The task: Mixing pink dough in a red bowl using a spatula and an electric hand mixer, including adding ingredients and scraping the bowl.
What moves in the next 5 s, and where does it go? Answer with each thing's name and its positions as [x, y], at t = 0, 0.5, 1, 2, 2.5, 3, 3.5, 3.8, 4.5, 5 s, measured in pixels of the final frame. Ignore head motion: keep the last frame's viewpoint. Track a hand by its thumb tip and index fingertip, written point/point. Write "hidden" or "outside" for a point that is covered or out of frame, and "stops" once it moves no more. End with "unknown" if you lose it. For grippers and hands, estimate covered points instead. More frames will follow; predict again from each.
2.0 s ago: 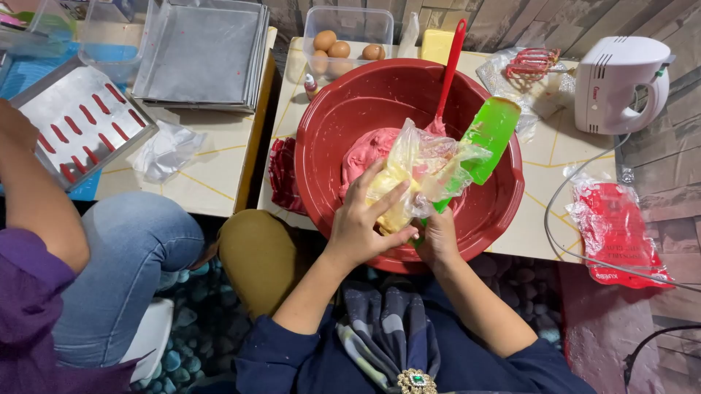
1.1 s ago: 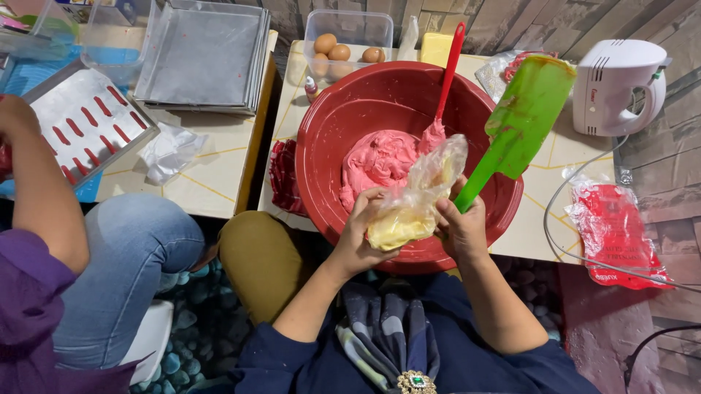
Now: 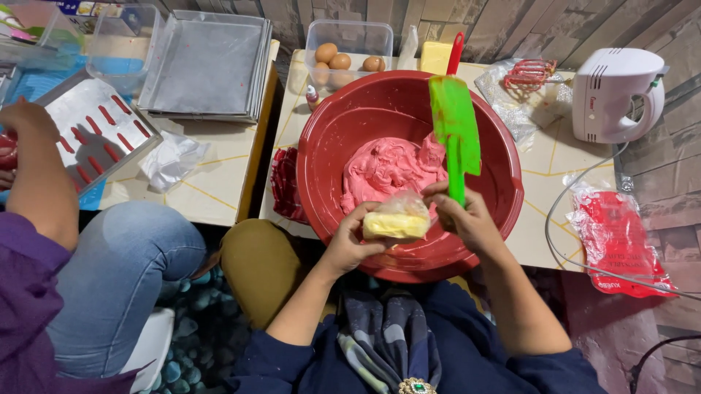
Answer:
green spatula: [455, 140] [446, 74] [529, 94] [503, 145] [491, 87] [471, 77] [438, 103] [432, 110] [363, 121] [372, 126]
red spatula: [453, 60] [453, 60] [453, 60] [453, 60] [453, 60] [453, 60] [453, 60] [453, 60] [486, 136] [506, 170]
butter block in clear plastic wrap: [396, 222] [322, 155] [362, 49] [455, 52] stops
large red mixing bowl: [410, 175] [410, 175] [410, 175] [410, 175] [413, 194] [416, 173] [423, 176] stops
left hand: [391, 248]/[383, 205] [314, 170]/[319, 153] [360, 63]/[342, 56] [366, 104]/[372, 94] [314, 106]/[335, 136] [313, 160]/[317, 146] [412, 194]/[409, 173] [402, 177]/[411, 180] [337, 183]/[350, 180] [342, 187]/[352, 180]
right hand: [436, 199]/[423, 189] [462, 102]/[443, 116] [518, 129]/[490, 129] [499, 183]/[471, 177] [499, 132]/[486, 125] [481, 121]/[485, 112] [428, 152]/[428, 138] [421, 155]/[420, 145] [490, 115]/[493, 119] [517, 192]/[522, 183]

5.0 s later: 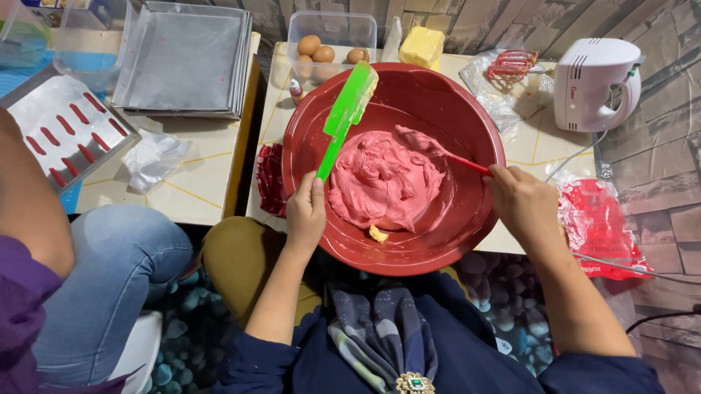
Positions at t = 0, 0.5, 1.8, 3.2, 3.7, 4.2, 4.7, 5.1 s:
green spatula: [344, 118] [362, 134] [367, 141] [340, 136] [348, 151] [352, 162] [355, 164] [357, 165]
red spatula: [460, 160] [440, 169] [459, 148] [452, 180] [452, 161] [427, 167] [428, 167] [438, 161]
left hand: [316, 180]/[326, 174] [327, 191]/[330, 181] [331, 194]/[334, 186] [311, 193]/[303, 181] [309, 197]/[309, 186] [320, 200]/[318, 189] [322, 203]/[321, 190] [321, 206]/[322, 193]
right hand: [488, 181]/[492, 171] [471, 191]/[475, 187] [479, 171]/[485, 170] [473, 201]/[479, 191] [482, 191]/[491, 182] [463, 194]/[466, 185] [461, 193]/[464, 185] [468, 186]/[473, 180]

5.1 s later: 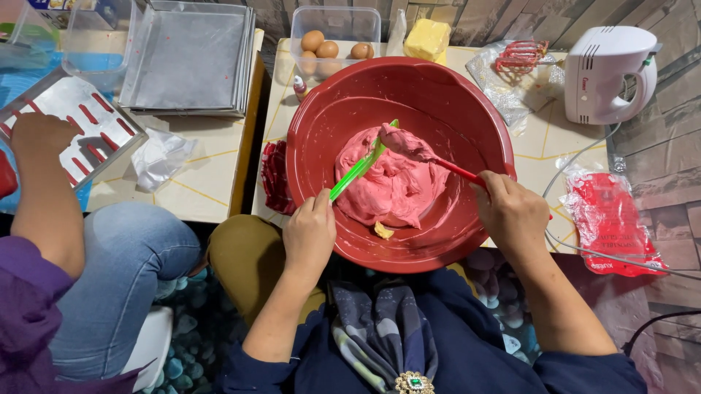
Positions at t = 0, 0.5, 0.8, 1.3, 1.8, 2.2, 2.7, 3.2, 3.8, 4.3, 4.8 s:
red spatula: [446, 164] [463, 160] [457, 162] [455, 162] [442, 172] [452, 167] [443, 171] [469, 158] [459, 162] [447, 170] [472, 153]
right hand: [477, 185]/[483, 178] [492, 181]/[500, 176] [489, 185]/[495, 175] [485, 183]/[494, 175] [474, 191]/[480, 182] [486, 189]/[491, 179] [474, 192]/[481, 183] [499, 185]/[510, 178] [489, 185]/[497, 178] [479, 192]/[486, 183] [499, 181]/[511, 174]

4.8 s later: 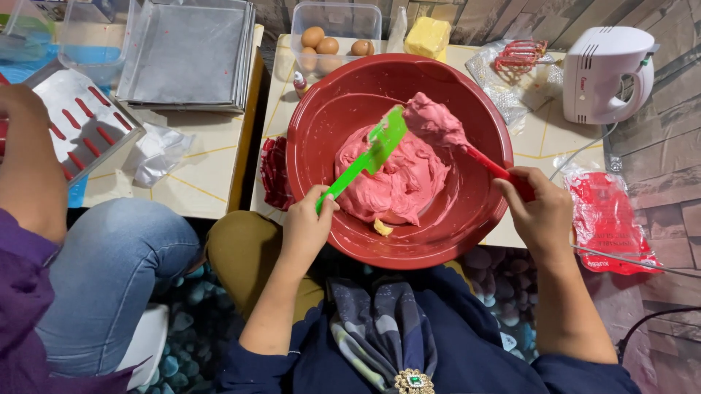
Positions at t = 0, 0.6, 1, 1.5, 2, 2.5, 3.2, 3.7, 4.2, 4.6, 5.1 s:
green spatula: [369, 156] [373, 158] [370, 163] [357, 148] [361, 148] [363, 148] [366, 149] [365, 151] [361, 144] [345, 126] [306, 33]
red spatula: [472, 151] [464, 158] [458, 157] [477, 154] [480, 151] [480, 151] [477, 153] [466, 159] [442, 186] [460, 184] [460, 186]
left hand: [330, 199]/[335, 196] [333, 205]/[339, 202] [334, 208]/[339, 205] [321, 198]/[316, 192] [323, 200]/[316, 192] [318, 197]/[320, 196] [320, 195]/[324, 200] [324, 191]/[325, 194] [319, 185]/[324, 190] [301, 169]/[317, 178] [273, 70]/[276, 69]
right hand: [499, 180]/[510, 173] [496, 183]/[506, 175] [490, 182]/[500, 174] [503, 186]/[517, 181] [505, 180]/[518, 176] [504, 180]/[517, 176] [502, 178]/[516, 174] [497, 183]/[506, 178] [475, 203]/[481, 194] [492, 208]/[499, 199] [488, 210]/[496, 203]

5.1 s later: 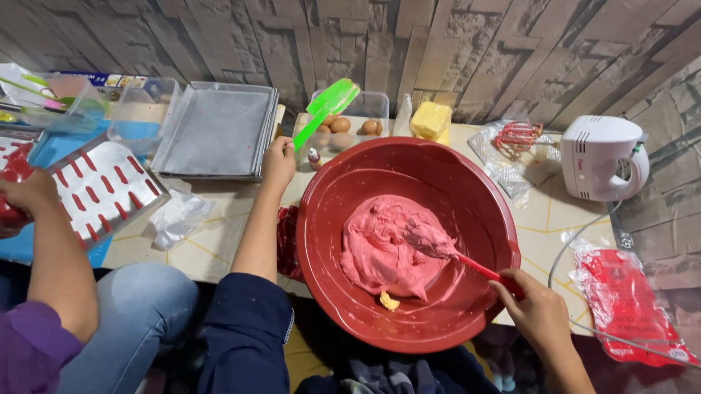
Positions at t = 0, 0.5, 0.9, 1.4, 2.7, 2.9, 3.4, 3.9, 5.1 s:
red spatula: [463, 259] [460, 261] [461, 263] [466, 244] [424, 247] [447, 248] [433, 258] [439, 259] [413, 253]
left hand: [290, 144]/[293, 143] [295, 138]/[298, 137] [298, 132]/[300, 144] [288, 141]/[293, 142] [326, 240]/[293, 224] [326, 241]/[294, 225] [324, 241]/[293, 225] [324, 240]/[293, 224] [324, 240]/[301, 224]
right hand: [493, 287]/[500, 280] [492, 290]/[500, 278] [492, 290]/[499, 279] [494, 272]/[505, 261] [451, 257]/[456, 261] [479, 254]/[483, 249] [458, 276]/[452, 272] [462, 271]/[458, 272] [436, 274]/[423, 259]

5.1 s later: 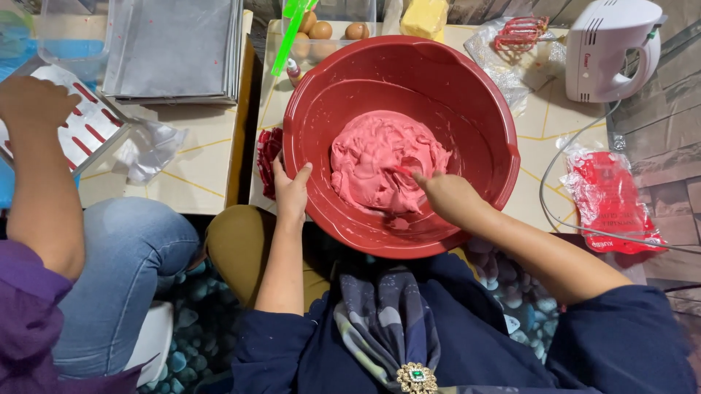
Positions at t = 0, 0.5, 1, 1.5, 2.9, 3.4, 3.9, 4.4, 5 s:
red spatula: [407, 172] [439, 210] [423, 163] [414, 191] [434, 151] [437, 182] [409, 174] [401, 157] [416, 197]
right hand: [432, 191]/[418, 178] [466, 216]/[463, 217] [444, 180]/[432, 174] [446, 210]/[430, 195] [457, 171]/[444, 159] [470, 193]/[455, 186] [436, 191]/[421, 178] [422, 179]/[415, 173] [449, 214]/[433, 200]

